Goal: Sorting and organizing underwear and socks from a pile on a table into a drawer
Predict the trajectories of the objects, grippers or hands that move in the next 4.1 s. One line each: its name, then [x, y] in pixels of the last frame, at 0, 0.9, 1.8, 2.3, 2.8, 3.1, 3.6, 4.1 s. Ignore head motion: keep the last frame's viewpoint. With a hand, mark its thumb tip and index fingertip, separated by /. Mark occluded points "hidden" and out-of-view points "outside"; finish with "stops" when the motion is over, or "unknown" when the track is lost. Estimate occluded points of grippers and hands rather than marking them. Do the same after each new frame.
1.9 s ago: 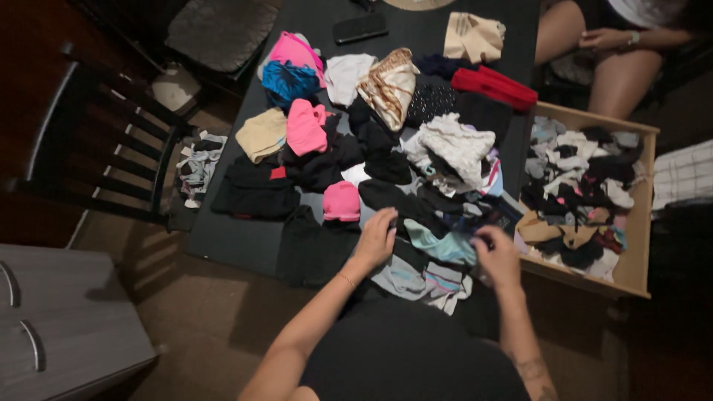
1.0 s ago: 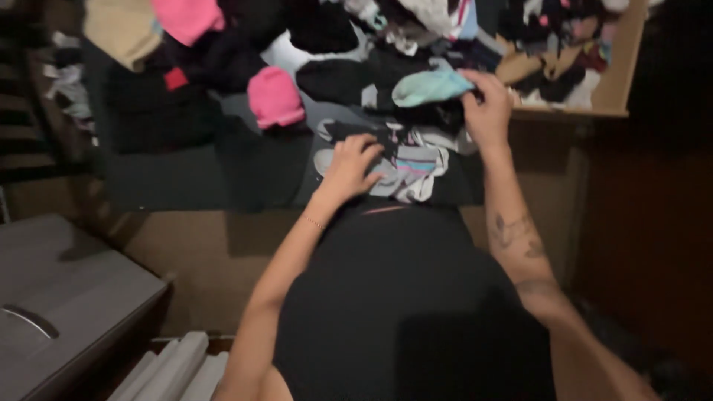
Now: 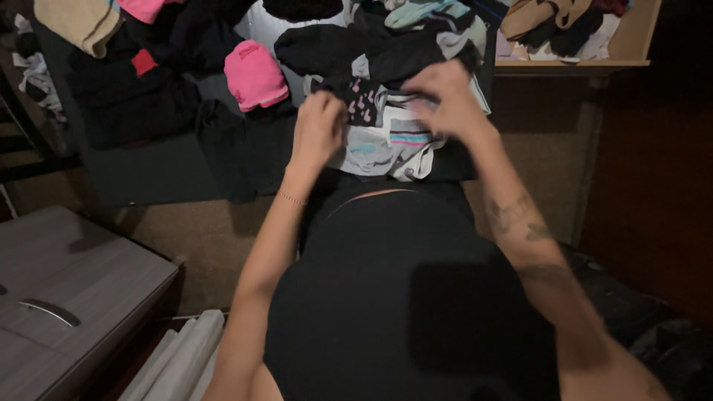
grey Adidas sock with pink and blue stripes: [405, 129] [387, 115] [372, 134] [369, 148] [385, 112] stops
black lace bra: outside outside outside outside outside outside outside [486, 28]
left hand: [342, 118]/[341, 110] [320, 113]/[313, 104] [391, 136]/[385, 122] [390, 142]/[384, 134] [374, 113]/[373, 99] [355, 116]/[358, 102] outside [359, 48]/[356, 50]
right hand: [411, 111]/[406, 89] [449, 123]/[465, 105] [506, 31]/[502, 22] outside outside outside unknown

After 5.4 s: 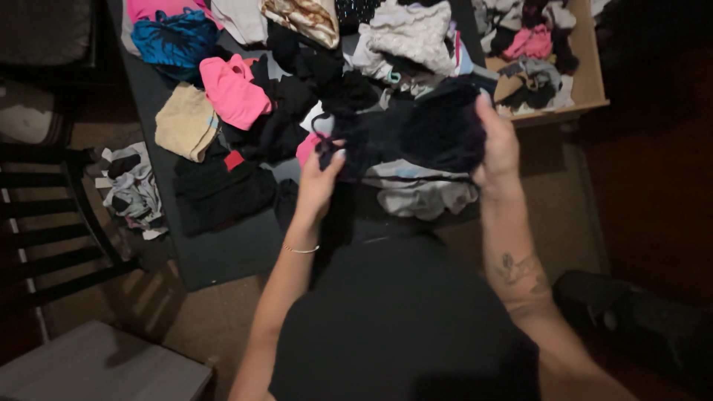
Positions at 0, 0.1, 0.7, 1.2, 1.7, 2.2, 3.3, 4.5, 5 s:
black lace bra: [407, 136] [417, 139] [430, 116] [422, 117] [420, 138] [427, 136] [395, 183] [398, 201] [385, 191]
left hand: [342, 152]/[336, 143] [331, 149]/[337, 148] [327, 161]/[327, 143] [306, 175]/[308, 157] [343, 202]/[332, 162] [340, 200]/[313, 150] [318, 164]/[336, 160] [374, 173]/[372, 173] [345, 159]/[366, 160]
right hand: [480, 93]/[466, 111] [499, 95]/[480, 101] [529, 101]/[518, 96] [536, 105]/[517, 100] [539, 114]/[505, 101] [540, 113]/[508, 101] [456, 216]/[447, 182] [418, 169]/[417, 170] [396, 168]/[402, 158]

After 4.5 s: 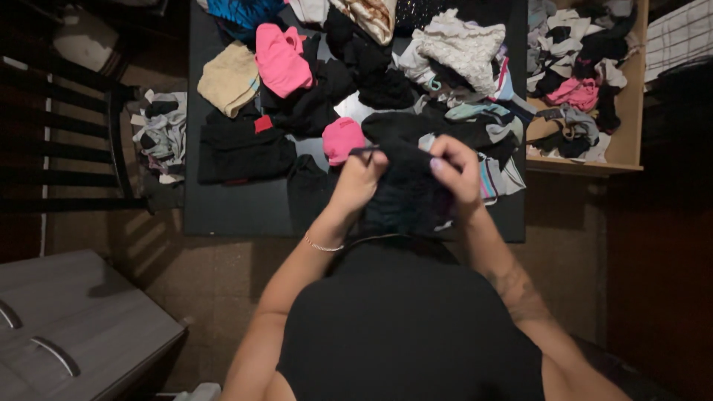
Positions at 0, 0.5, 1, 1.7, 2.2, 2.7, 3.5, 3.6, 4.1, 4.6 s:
black lace bra: [405, 192] [396, 177] [390, 209] [415, 216] [408, 191] [395, 181] [335, 208] [336, 192] [304, 194] [328, 205]
left hand: [390, 162]/[388, 164] [366, 140]/[385, 149] [355, 118]/[368, 133] [301, 93]/[306, 98] [374, 145]/[384, 125] [404, 207]/[389, 160] [351, 203]/[340, 170] [350, 198]/[337, 165] [332, 193]/[318, 156] [351, 196]/[336, 159]
right hand: [432, 163]/[431, 165] [412, 158]/[420, 149] [391, 212]/[380, 192] [425, 214]/[416, 204] [423, 173]/[411, 165] [421, 138]/[418, 141] [495, 114]/[482, 100] [523, 99]/[517, 79] [595, 103]/[600, 73] [518, 103]/[539, 69]

